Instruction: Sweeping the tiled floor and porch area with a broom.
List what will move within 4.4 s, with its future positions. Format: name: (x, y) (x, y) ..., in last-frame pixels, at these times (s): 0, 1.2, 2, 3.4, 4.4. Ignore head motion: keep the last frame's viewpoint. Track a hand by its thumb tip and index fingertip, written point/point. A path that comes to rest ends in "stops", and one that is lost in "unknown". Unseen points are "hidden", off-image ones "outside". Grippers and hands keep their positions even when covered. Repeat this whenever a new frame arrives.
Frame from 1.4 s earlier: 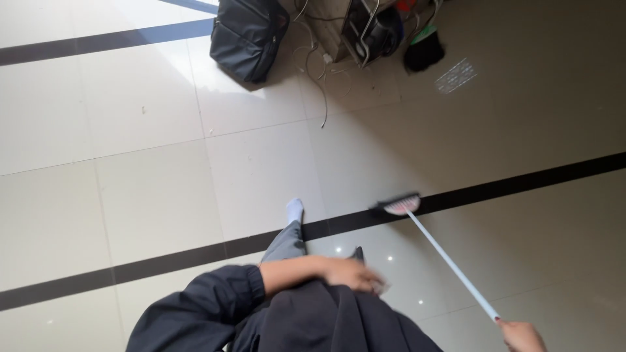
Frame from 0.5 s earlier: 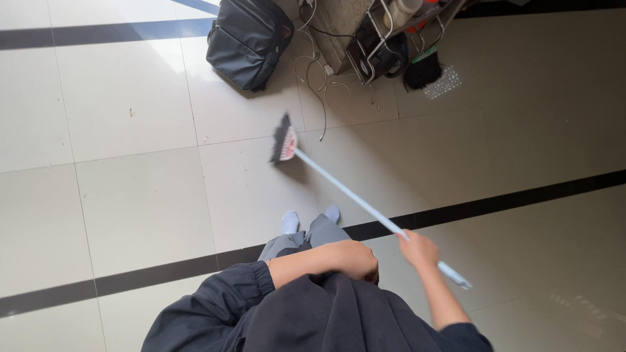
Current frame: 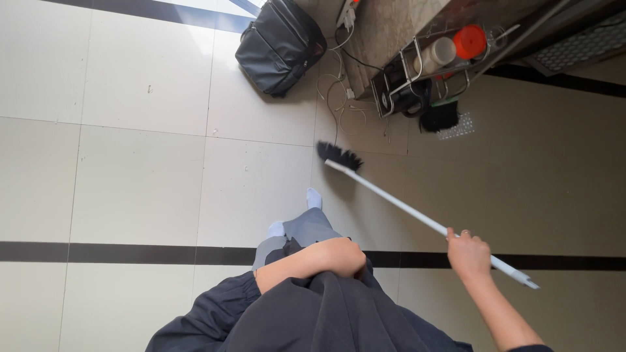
broom with black bristles and pale handle: (406, 207) (374, 147) (389, 151) (345, 159) (301, 98)
left hand: (352, 280)/(356, 279) (363, 237)/(366, 233) (369, 230)/(369, 228) (304, 209)/(306, 208) (322, 144)/(324, 143)
right hand: (450, 238)/(452, 232) (417, 157)/(420, 157) (433, 160)/(437, 159) (389, 178)/(395, 179) (386, 105)/(391, 115)

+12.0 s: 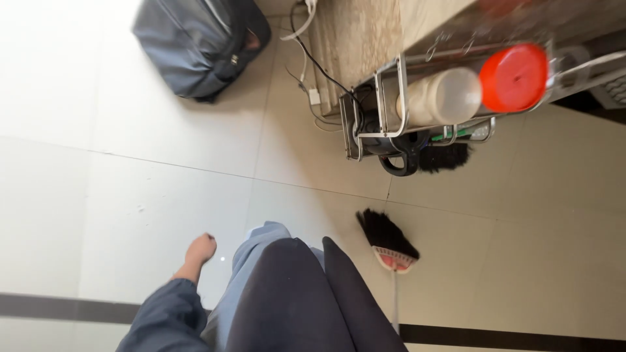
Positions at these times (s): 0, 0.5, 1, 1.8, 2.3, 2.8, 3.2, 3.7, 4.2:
broom with black bristles and pale handle: hidden (435, 306) (270, 225) (313, 123) (255, 175) (271, 212) (163, 204) outside (117, 226)

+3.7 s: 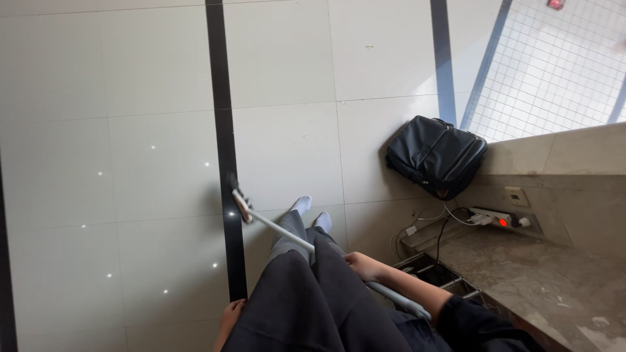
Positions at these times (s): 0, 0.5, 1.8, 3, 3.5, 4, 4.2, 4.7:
broom with black bristles and pale handle: (293, 238) (376, 183) (299, 167) (272, 90) (393, 46) outside outside (305, 11)
left hand: (243, 297)/(245, 299) (245, 296)/(247, 295) (178, 197)/(183, 199) (227, 41)/(249, 43) outside/(255, 4) outside outside outside
right hand: (337, 269)/(335, 266) (396, 214)/(399, 206) (311, 199)/(318, 193) (293, 106)/(299, 113) (382, 76)/(386, 82) (279, 27)/(276, 36) (220, 5)/(228, 19) (306, 30)/(311, 40)

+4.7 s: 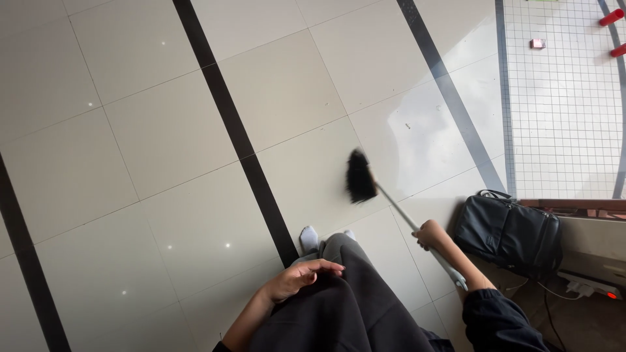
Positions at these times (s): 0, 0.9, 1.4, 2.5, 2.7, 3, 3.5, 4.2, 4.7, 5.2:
broom with black bristles and pale handle: (399, 210) (308, 159) (450, 115) (278, 82) (344, 83) (357, 35) (244, 17) (365, 5) outside (340, 38)
left hand: (322, 271)/(341, 265) (359, 163)/(366, 167) (363, 114)/(375, 122) (265, 33)/(266, 58) (258, 26)/(258, 49) (255, 13)/(261, 29) outside outside outside outside
right hand: (412, 233)/(419, 240) (330, 178)/(330, 178) (451, 145)/(457, 148) (293, 97)/(301, 103) (350, 101)/(358, 102) (346, 59)/(349, 64) (269, 32)/(273, 38) (380, 22)/(387, 27) (287, 3)/(289, 18) (352, 44)/(358, 52)

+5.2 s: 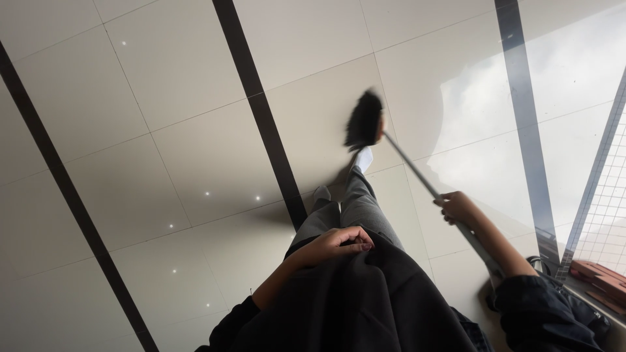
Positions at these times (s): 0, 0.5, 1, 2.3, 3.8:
broom with black bristles and pale handle: (421, 178) (327, 201) (394, 231) (425, 136) (426, 12)
left hand: (364, 246)/(371, 245) (342, 296)/(348, 294) (333, 293)/(342, 292) (403, 174)/(409, 180) outside
right hand: (434, 201)/(439, 200) (354, 250)/(351, 245) (408, 267)/(416, 262) (441, 175)/(445, 174) (394, 51)/(397, 60)

